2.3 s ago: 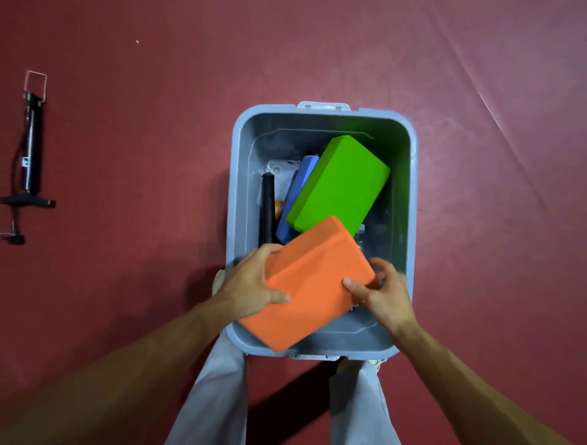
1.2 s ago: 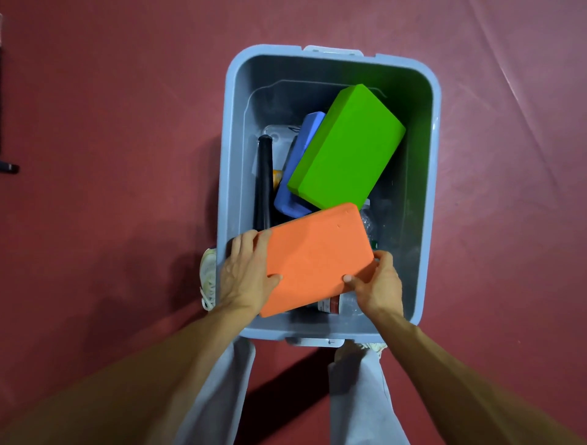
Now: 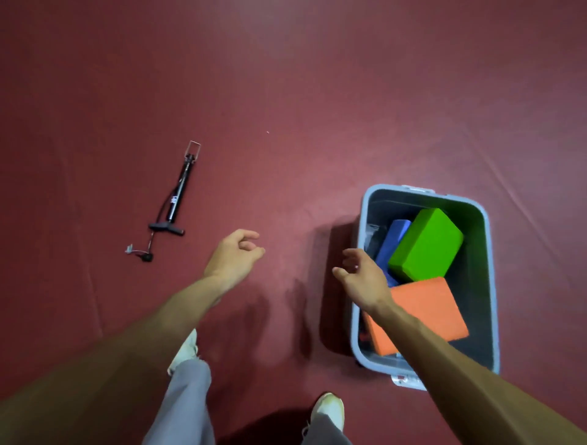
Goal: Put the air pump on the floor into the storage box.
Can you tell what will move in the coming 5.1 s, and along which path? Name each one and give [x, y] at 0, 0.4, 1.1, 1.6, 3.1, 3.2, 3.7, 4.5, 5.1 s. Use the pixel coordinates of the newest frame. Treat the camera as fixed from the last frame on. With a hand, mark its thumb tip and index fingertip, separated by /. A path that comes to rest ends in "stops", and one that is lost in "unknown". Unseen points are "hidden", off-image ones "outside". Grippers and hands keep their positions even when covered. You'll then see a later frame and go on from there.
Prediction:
black air pump: [178, 195] [178, 195] [178, 195] [166, 178] [439, 236] [422, 243] [403, 238] [491, 260] [464, 278]
left hand: [262, 249]/[261, 237] [65, 235]/[65, 227] [121, 205]/[125, 209] [120, 203]/[122, 207] [411, 284]/[409, 281] [404, 282]/[399, 279] [386, 254]/[383, 255] [470, 298]/[467, 294] [451, 284]/[452, 284]
right hand: [334, 270]/[342, 255] [136, 217]/[156, 208] [153, 189]/[175, 189] [161, 195]/[170, 185] [425, 239]/[435, 232] [411, 242]/[420, 238] [399, 228]/[402, 231] [488, 264]/[493, 251] [465, 292]/[470, 284]

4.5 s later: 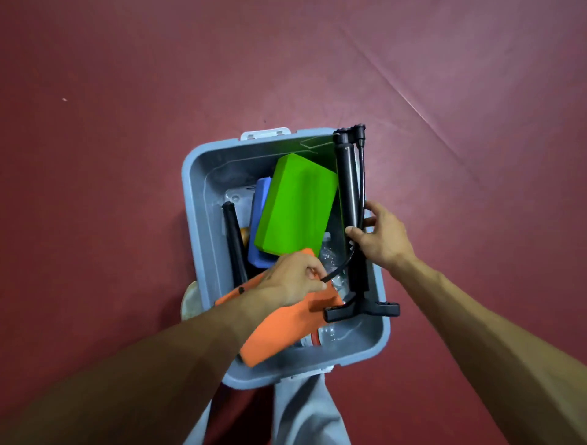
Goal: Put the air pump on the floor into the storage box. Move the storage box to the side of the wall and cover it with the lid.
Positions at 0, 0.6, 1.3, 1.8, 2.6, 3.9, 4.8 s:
black air pump: [353, 220] [343, 238] [340, 244] [340, 244] [340, 244] [320, 238] hidden
gray-blue plastic storage box: [286, 257] [286, 257] [286, 257] [286, 257] [286, 257] [269, 261] hidden
left hand: [329, 286]/[328, 279] [322, 259]/[326, 255] [283, 251]/[290, 239] [250, 271]/[263, 267] [200, 217]/[214, 205] [195, 168]/[185, 162] unknown
right hand: [348, 228]/[356, 205] [347, 255]/[353, 241] [350, 257]/[357, 244] [361, 353]/[366, 346] [266, 377]/[269, 398] [274, 382]/[283, 388] unknown

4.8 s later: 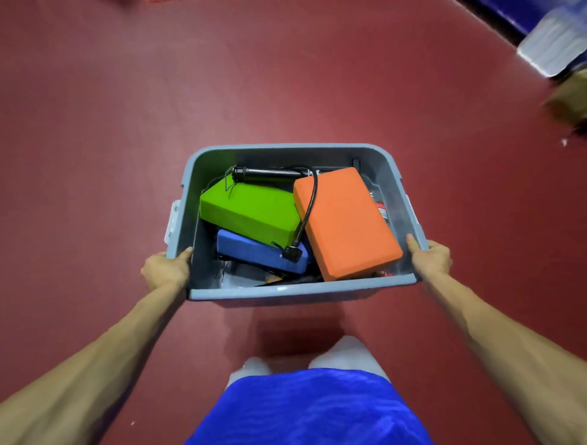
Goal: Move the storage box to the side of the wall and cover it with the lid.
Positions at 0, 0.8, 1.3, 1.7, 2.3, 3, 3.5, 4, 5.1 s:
orange yoga brick: [347, 223] [443, 62] outside outside outside outside outside outside [537, 51]
black air pump: [293, 174] [403, 33] outside outside outside outside outside outside [542, 44]
gray-blue plastic storage box: [298, 225] [405, 60] outside outside outside outside outside outside [529, 47]
left hand: [193, 247]/[181, 259] [336, 45]/[325, 60] outside outside outside outside outside outside unknown
right hand: [409, 237]/[409, 248] [481, 77]/[484, 90] outside/[485, 4] outside outside outside outside outside unknown

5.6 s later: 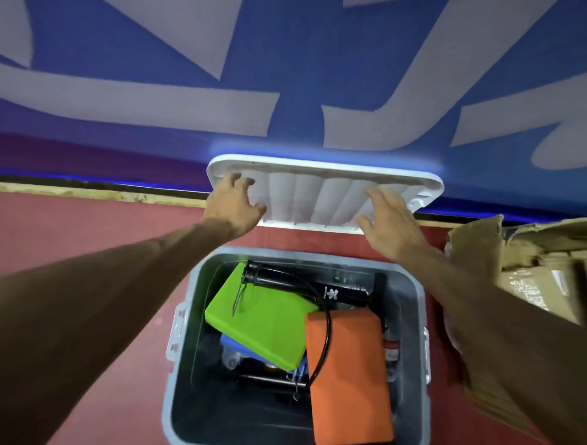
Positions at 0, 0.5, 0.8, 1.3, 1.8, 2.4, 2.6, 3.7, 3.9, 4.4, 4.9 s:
white plastic box lid: [323, 195] [325, 215] [322, 248] [315, 283] [307, 351] [311, 343] [316, 341] [308, 350] stops
left hand: [262, 200]/[252, 177] [268, 203]/[263, 194] [264, 256]/[260, 244] [242, 355]/[231, 316] outside [179, 402]/[170, 383] [181, 393]/[175, 383] [180, 361]/[173, 354] [180, 363]/[175, 343] [376, 370]/[386, 315] [385, 376]/[399, 315]
right hand: [360, 211]/[367, 186] [332, 207]/[336, 198] [333, 257]/[334, 243] [337, 352]/[340, 323] outside [262, 413]/[266, 368] [243, 415]/[247, 343] [238, 404]/[237, 325] [238, 398]/[237, 328] [425, 354]/[447, 341] [409, 363]/[419, 352]

